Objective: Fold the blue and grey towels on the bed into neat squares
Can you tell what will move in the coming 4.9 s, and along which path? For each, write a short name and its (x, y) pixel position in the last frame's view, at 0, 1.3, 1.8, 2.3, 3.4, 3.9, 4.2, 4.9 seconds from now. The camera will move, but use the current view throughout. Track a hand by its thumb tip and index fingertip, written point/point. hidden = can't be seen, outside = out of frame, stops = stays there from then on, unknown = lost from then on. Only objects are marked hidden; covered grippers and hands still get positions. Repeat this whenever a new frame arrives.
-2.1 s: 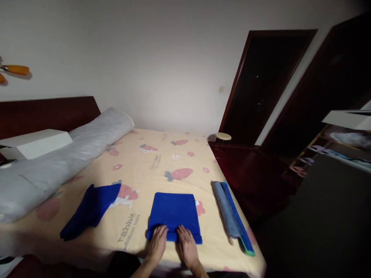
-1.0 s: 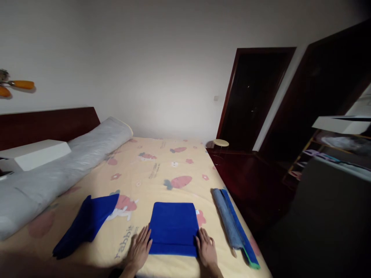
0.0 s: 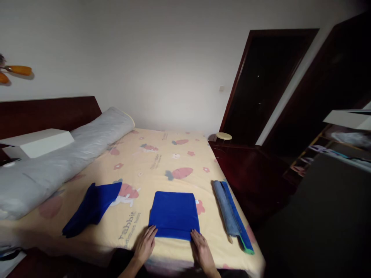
left hand: (151, 238)/(158, 229) (148, 233)/(152, 232) (165, 237)/(173, 232) (149, 232)/(156, 225) (150, 229)/(152, 219) (165, 228)/(168, 219) (150, 224)/(153, 215) (158, 242)/(164, 230)
right hand: (194, 243)/(189, 233) (193, 238)/(191, 233) (180, 240)/(174, 234) (188, 236)/(186, 227) (194, 226)/(194, 219) (180, 225)/(178, 218) (197, 227)/(195, 220) (189, 248)/(183, 234)

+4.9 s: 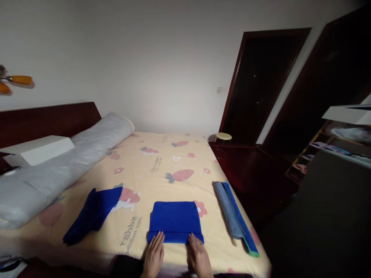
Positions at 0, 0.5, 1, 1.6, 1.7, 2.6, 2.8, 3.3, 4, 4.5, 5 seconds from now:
left hand: (160, 247)/(166, 235) (157, 236)/(162, 227) (159, 234)/(162, 227) (154, 235)/(155, 227) (154, 235)/(158, 226) (163, 234)/(169, 226) (166, 233)/(168, 224) (165, 232)/(170, 222) (164, 228)/(168, 218) (149, 225)/(151, 216) (162, 242)/(174, 234)
right hand: (193, 252)/(185, 238) (193, 238)/(188, 232) (191, 233)/(188, 230) (193, 238)/(190, 230) (191, 239)/(188, 230) (177, 232)/(174, 225) (179, 231)/(178, 223) (171, 233)/(169, 224) (173, 230)/(171, 222) (194, 222)/(193, 215) (185, 245)/(178, 234)

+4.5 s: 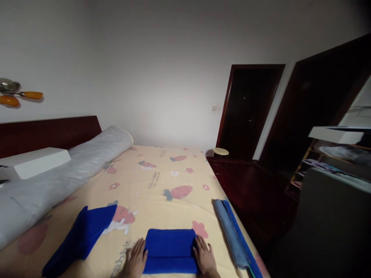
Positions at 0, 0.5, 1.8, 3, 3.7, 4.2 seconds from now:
blue towel with white tag: (170, 250) (171, 248) (171, 258) (171, 253) (171, 256) (172, 256)
left hand: (144, 252)/(147, 240) (158, 274)/(172, 263) (147, 271)/(153, 260) (168, 269)/(175, 253) (153, 258)/(156, 246) (159, 277)/(167, 258)
right hand: (194, 247)/(193, 238) outside/(176, 263) (196, 274)/(191, 264) (176, 277)/(171, 257) (190, 275)/(185, 253) outside/(184, 262)

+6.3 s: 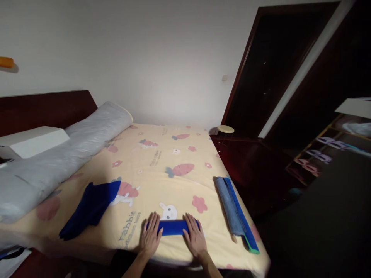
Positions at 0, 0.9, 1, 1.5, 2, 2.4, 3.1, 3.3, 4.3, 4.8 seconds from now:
blue towel with white tag: (172, 228) (171, 227) (170, 228) (171, 225) (170, 226) (171, 225) (171, 221) (170, 220) (177, 245) (177, 245)
left hand: (161, 229)/(161, 215) (150, 229)/(152, 217) (150, 228)/(152, 215) (165, 232)/(175, 217) (148, 231)/(161, 218) (143, 229)/(151, 219) (144, 232)/(151, 222) (151, 232)/(155, 223) unknown
right hand: (183, 231)/(183, 217) (190, 232)/(190, 218) (188, 232)/(188, 217) (175, 233)/(170, 219) (184, 232)/(180, 218) (196, 231)/(190, 217) (197, 221)/(192, 214) (194, 216)/(188, 207) (180, 241)/(173, 228) (182, 239)/(174, 228)

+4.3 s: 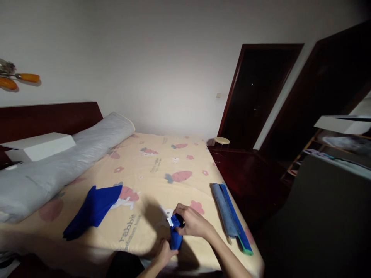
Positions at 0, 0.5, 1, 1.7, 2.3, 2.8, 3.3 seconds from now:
blue towel with white tag: (176, 235) (177, 234) (176, 237) (183, 240) (221, 222) (229, 181) (234, 210)
right hand: (180, 231)/(173, 220) (181, 230)/(174, 221) (178, 231)/(171, 223) (189, 228)/(181, 220) (229, 212)/(223, 204) (240, 181)/(238, 175) (246, 236)/(242, 229)

